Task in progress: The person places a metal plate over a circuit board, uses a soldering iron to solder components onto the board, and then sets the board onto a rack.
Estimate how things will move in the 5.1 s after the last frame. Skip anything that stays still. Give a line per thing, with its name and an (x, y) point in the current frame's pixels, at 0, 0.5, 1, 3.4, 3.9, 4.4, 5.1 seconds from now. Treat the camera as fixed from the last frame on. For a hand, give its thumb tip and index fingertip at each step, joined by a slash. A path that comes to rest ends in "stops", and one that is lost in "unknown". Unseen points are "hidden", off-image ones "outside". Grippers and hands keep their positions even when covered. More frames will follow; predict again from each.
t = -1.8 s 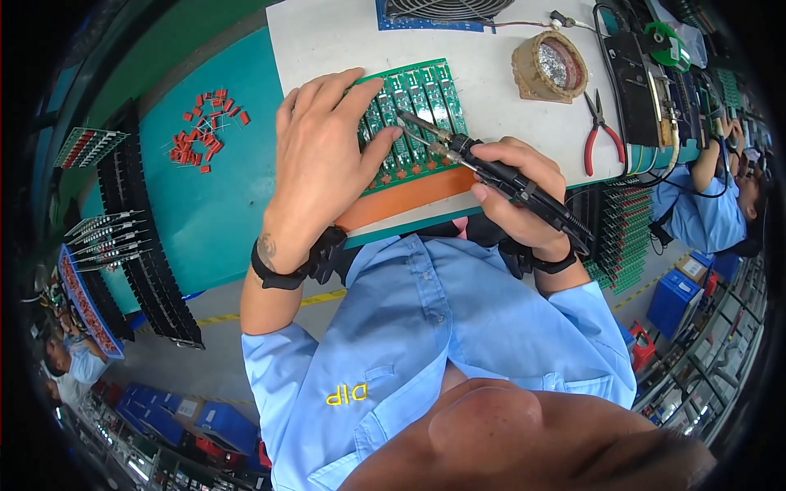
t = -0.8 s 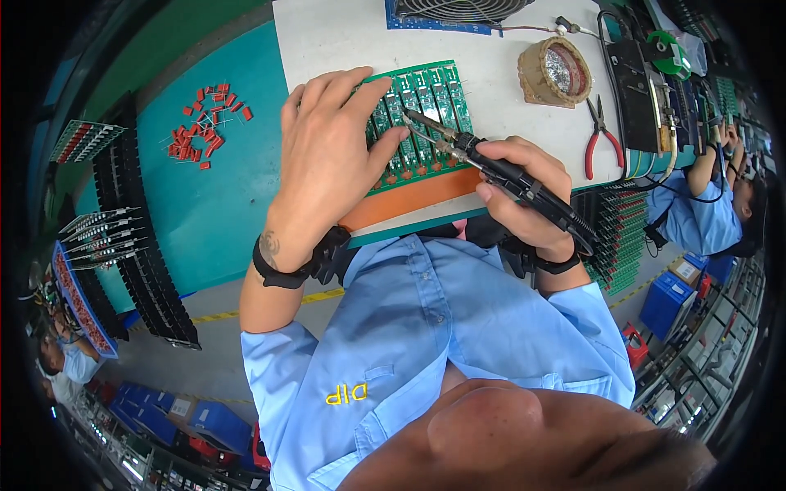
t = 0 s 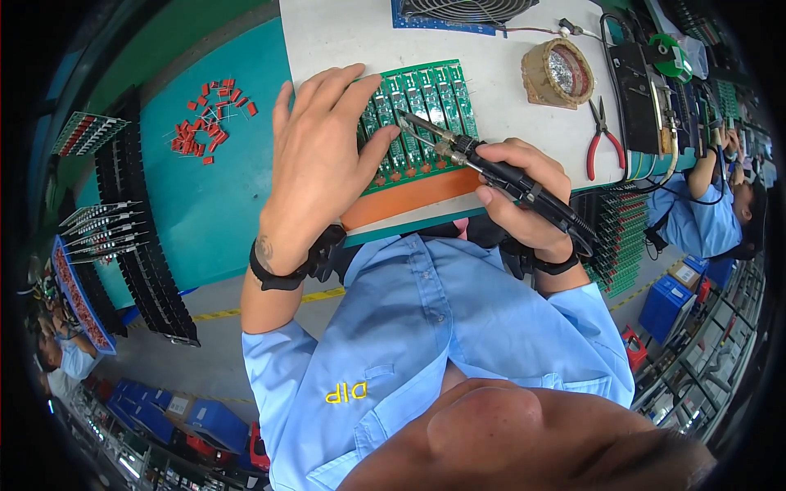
black soldering iron: (504, 176) (494, 173) (495, 172) (484, 171) (484, 171) (484, 171) (585, 164)
left hand: (385, 130)/(374, 82) (380, 128)/(371, 85) (381, 128)/(372, 85) (369, 134)/(360, 86) unknown
right hand: (480, 191)/(480, 149) (473, 189)/(470, 147) (474, 190)/(472, 147) (464, 188)/(458, 146) (464, 187)/(458, 145) (463, 187)/(458, 145) (553, 174)/(574, 139)

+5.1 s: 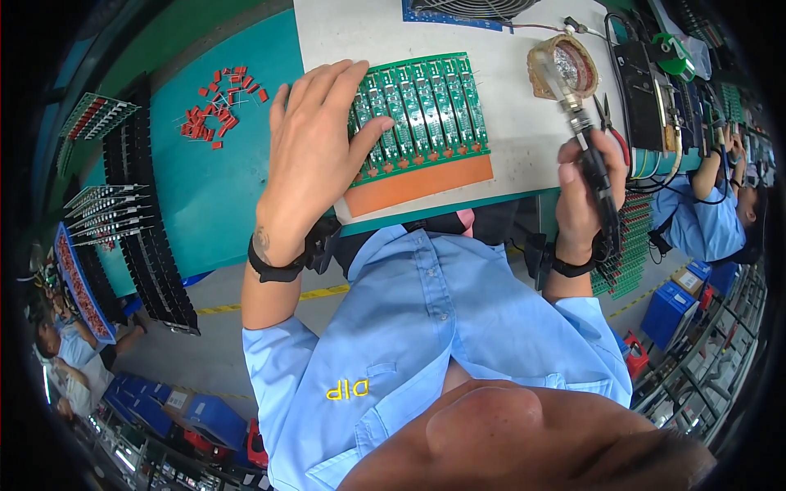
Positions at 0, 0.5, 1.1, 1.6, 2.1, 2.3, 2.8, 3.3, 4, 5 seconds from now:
black soldering iron: (589, 157) (480, 164) (478, 163) (489, 168) (465, 162) (464, 162) (464, 162) (464, 162) (600, 152) (463, 162)
left hand: (380, 121)/(366, 74) (362, 128)/(352, 83) unknown
right hand: (559, 166)/(579, 133) (458, 180)/(456, 140) (458, 180)/(451, 139) (465, 185)/(464, 141) (446, 182)/(441, 141) (445, 181)/(440, 139) (446, 182)/(439, 139) (447, 182)/(438, 140) (572, 154)/(601, 130) (445, 181)/(439, 141)

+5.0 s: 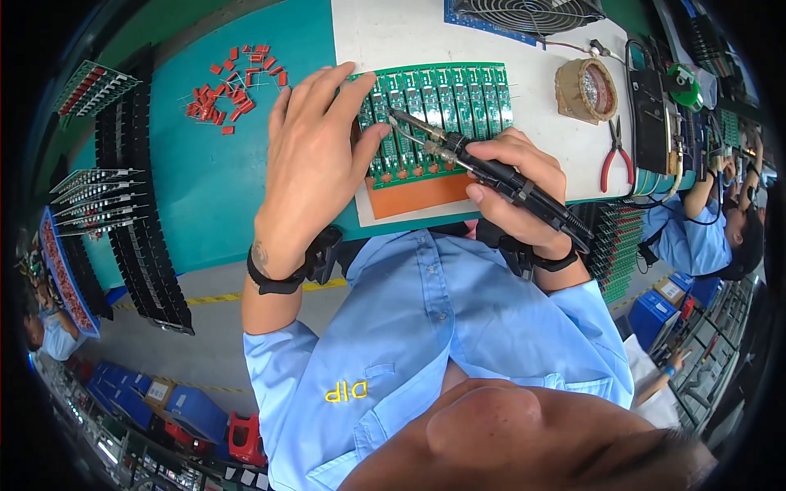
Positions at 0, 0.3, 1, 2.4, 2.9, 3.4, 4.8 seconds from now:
black soldering iron: (491, 172) (490, 173) (596, 182) (480, 173) (480, 173) (479, 173) (578, 169)
right hand: (471, 189)/(471, 149) (469, 191)/(469, 151) (560, 178)/(592, 146) (460, 190)/(456, 148) (458, 190)/(457, 148) (458, 189)/(457, 147) (545, 164)/(572, 134)

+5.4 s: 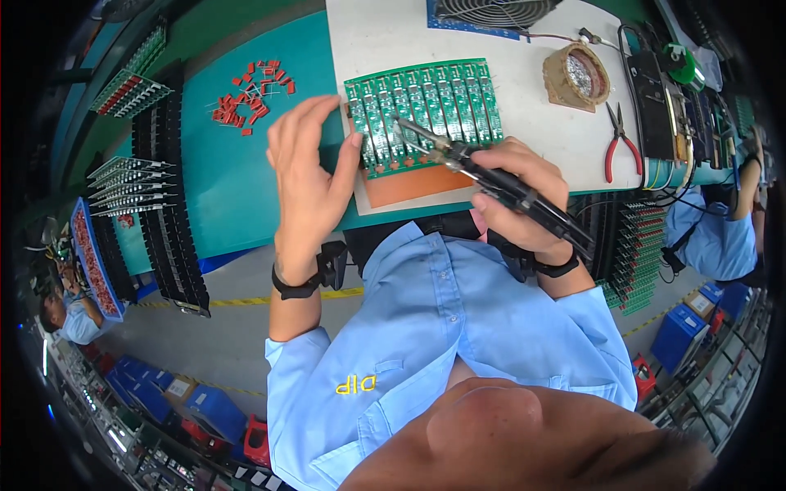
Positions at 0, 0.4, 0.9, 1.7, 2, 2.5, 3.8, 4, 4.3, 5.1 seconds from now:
black soldering iron: (497, 183) (467, 163) (463, 162) (594, 151) (579, 146) (584, 157) (555, 199) (552, 195) (551, 194) (558, 193)
green circuit board panel with orange backing plate: (425, 124) (426, 125) (425, 125) (415, 124) (429, 124) (423, 121) (409, 116) stops
left hand: (357, 140)/(342, 106) (361, 137)/(351, 104) (363, 136)/(351, 104) (346, 133)/(333, 99) (486, 214)/(506, 181) (483, 202)/(499, 166) (445, 130)/(476, 109) stops
right hand: (475, 198)/(480, 152) (449, 180)/(443, 142) (445, 179)/(438, 141) (554, 160)/(584, 128) (551, 137)/(581, 109) (548, 143)/(577, 113) (534, 210)/(547, 175) (532, 207)/(541, 172) (532, 206)/(540, 170) (538, 205)/(549, 169)

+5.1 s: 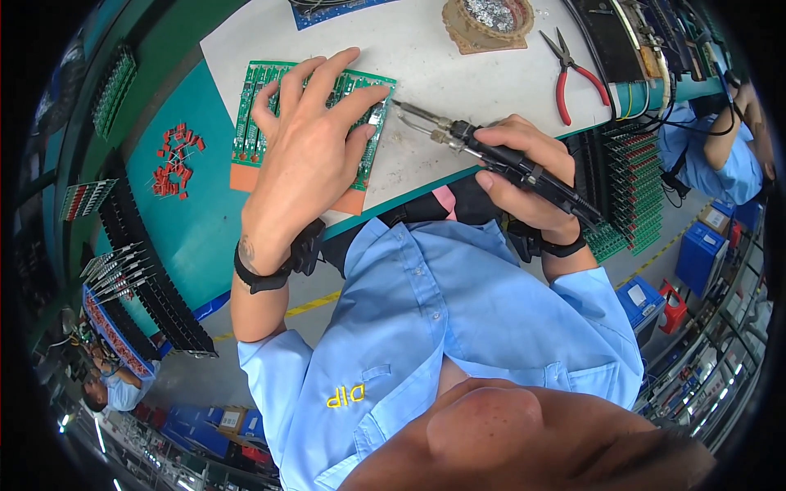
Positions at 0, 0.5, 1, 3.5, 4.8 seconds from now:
black soldering iron: (501, 158) (552, 117) (521, 123) (461, 195) (460, 172)
green circuit board panel with orange backing plate: (311, 129) (313, 123) (304, 123) (303, 115) hidden
left hand: (355, 128)/(379, 97) (375, 191)/(361, 144) (344, 180)/(332, 153) (310, 189)/(305, 162) unknown
right hand: (482, 177)/(480, 133) (492, 118)/(522, 69) (463, 134)/(485, 83) (449, 214)/(442, 165) (450, 197)/(443, 149)

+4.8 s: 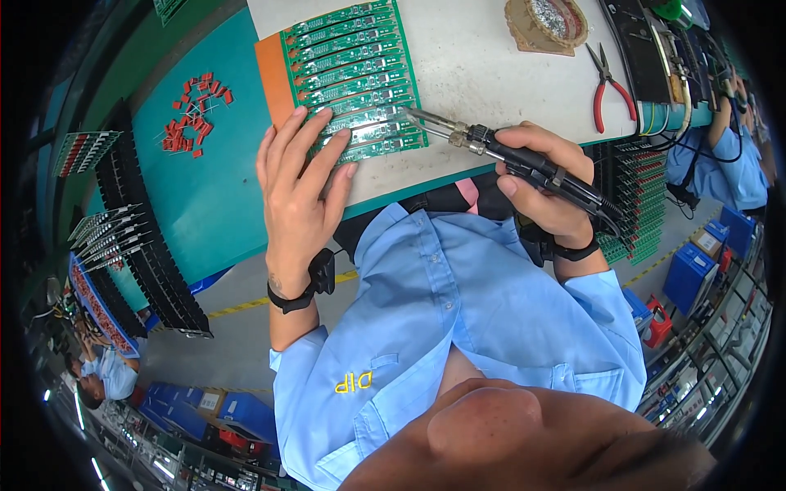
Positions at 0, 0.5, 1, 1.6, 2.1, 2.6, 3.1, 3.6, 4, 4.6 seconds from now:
black soldering iron: (518, 160) (508, 149) (523, 145) (594, 108) (565, 112) (569, 104) (574, 104) (573, 34) (576, 50) (576, 50)
green circuit board panel: (168, 9) (168, 9) (168, 9) (168, 9) outside outside outside outside (200, 8) (144, 308)
right hand: (496, 184)/(494, 136) (487, 173)/(483, 128) (500, 171)/(499, 123) (560, 108)/(591, 69) (530, 114)/(556, 74) (535, 114)/(561, 75) (549, 111)/(571, 75) (605, 63)/(582, 36) (553, 83)/(498, 54) (133, 292)/(113, 262)

